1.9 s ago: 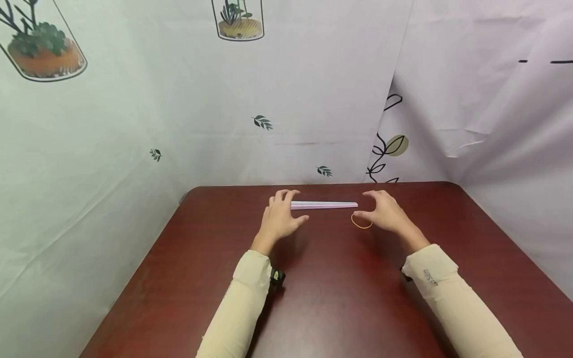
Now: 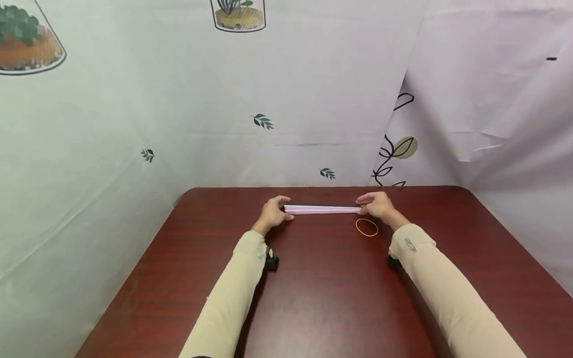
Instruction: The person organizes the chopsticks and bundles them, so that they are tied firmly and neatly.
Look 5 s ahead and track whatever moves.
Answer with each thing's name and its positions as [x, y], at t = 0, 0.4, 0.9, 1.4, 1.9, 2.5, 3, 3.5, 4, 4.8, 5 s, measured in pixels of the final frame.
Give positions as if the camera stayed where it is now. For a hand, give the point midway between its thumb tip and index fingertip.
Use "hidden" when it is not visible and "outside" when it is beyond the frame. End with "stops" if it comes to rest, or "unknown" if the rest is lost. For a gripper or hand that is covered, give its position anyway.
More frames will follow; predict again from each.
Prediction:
right hand: [356, 207] [358, 212] [356, 213] [357, 214] [356, 215] [354, 217] [354, 218] [355, 219] [355, 217] stops

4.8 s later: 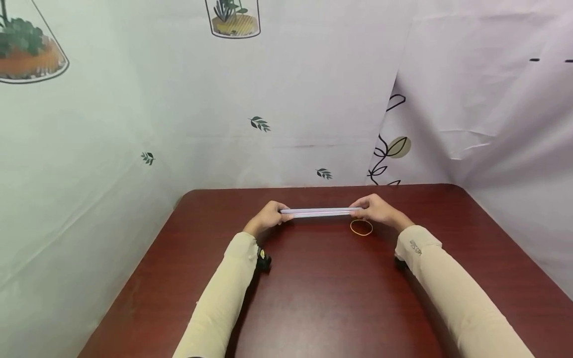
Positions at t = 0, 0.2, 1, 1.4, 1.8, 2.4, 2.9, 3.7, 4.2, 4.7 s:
bundle of pastel chopsticks: [321, 212] [321, 211] [321, 205] [323, 203] [323, 202] [324, 199] [328, 194] stops
left hand: [289, 217] [290, 216] [289, 205] [292, 203] [291, 203] [290, 199] [293, 194] stops
right hand: [348, 214] [349, 212] [350, 204] [352, 202] [351, 200] [353, 197] [359, 193] [361, 193] [357, 192] [354, 192]

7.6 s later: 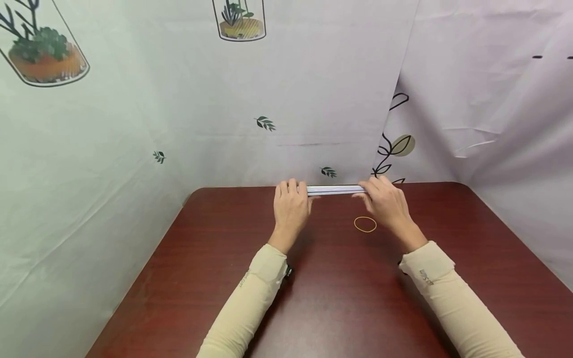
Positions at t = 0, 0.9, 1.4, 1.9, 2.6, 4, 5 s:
right hand: [355, 190] [355, 187] [349, 185] [347, 183] [352, 186] [352, 185] [352, 177]

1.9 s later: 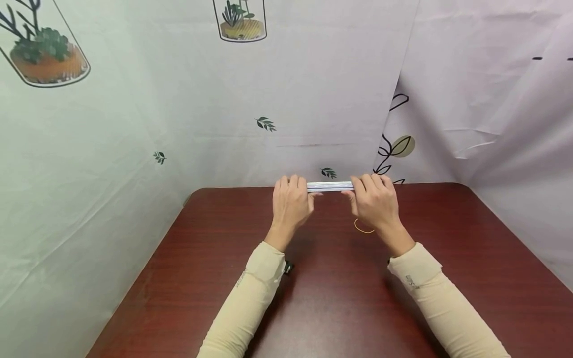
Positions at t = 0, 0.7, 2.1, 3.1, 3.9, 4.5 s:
right hand: [348, 183] [352, 186] [352, 186] [352, 178] [371, 163] [364, 166]

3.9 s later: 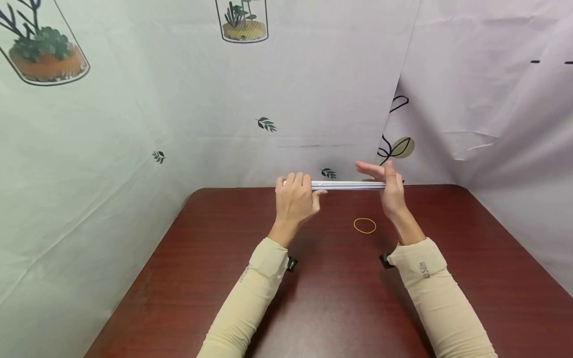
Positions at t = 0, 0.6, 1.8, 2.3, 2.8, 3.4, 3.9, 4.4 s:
yellow rubber band: [364, 226] [364, 226] [364, 226] [364, 226] [363, 225] [373, 213] [385, 199] [388, 188]
right hand: [371, 163] [364, 166] [372, 157] [375, 191] [371, 227] [373, 203] [384, 193] [380, 180]

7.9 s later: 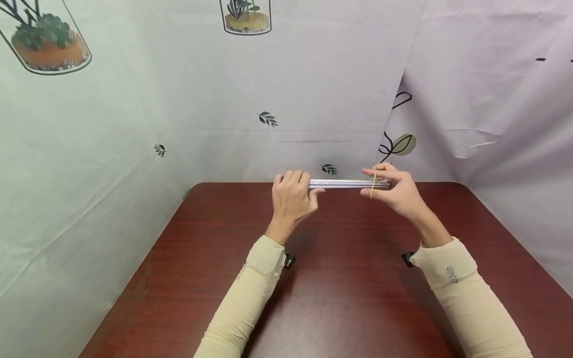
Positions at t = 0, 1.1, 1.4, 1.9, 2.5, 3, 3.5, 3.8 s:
right hand: [362, 184] [368, 180] [368, 177] [381, 185] [376, 184] [378, 190] [367, 191] [357, 194]

